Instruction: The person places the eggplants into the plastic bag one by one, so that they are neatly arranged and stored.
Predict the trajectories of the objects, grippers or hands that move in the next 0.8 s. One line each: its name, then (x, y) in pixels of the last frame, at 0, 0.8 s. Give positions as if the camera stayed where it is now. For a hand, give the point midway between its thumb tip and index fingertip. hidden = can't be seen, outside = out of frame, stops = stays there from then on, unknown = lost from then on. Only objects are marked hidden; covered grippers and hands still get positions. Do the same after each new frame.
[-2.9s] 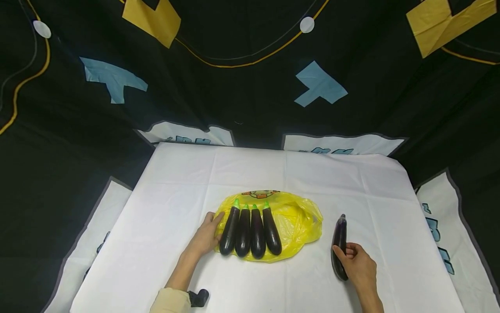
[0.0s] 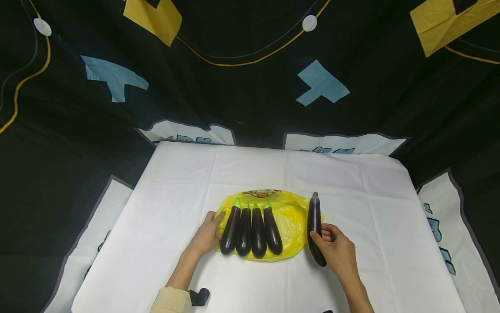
long dark purple eggplant: (315, 230) (285, 226)
right hand: (309, 227) (279, 225)

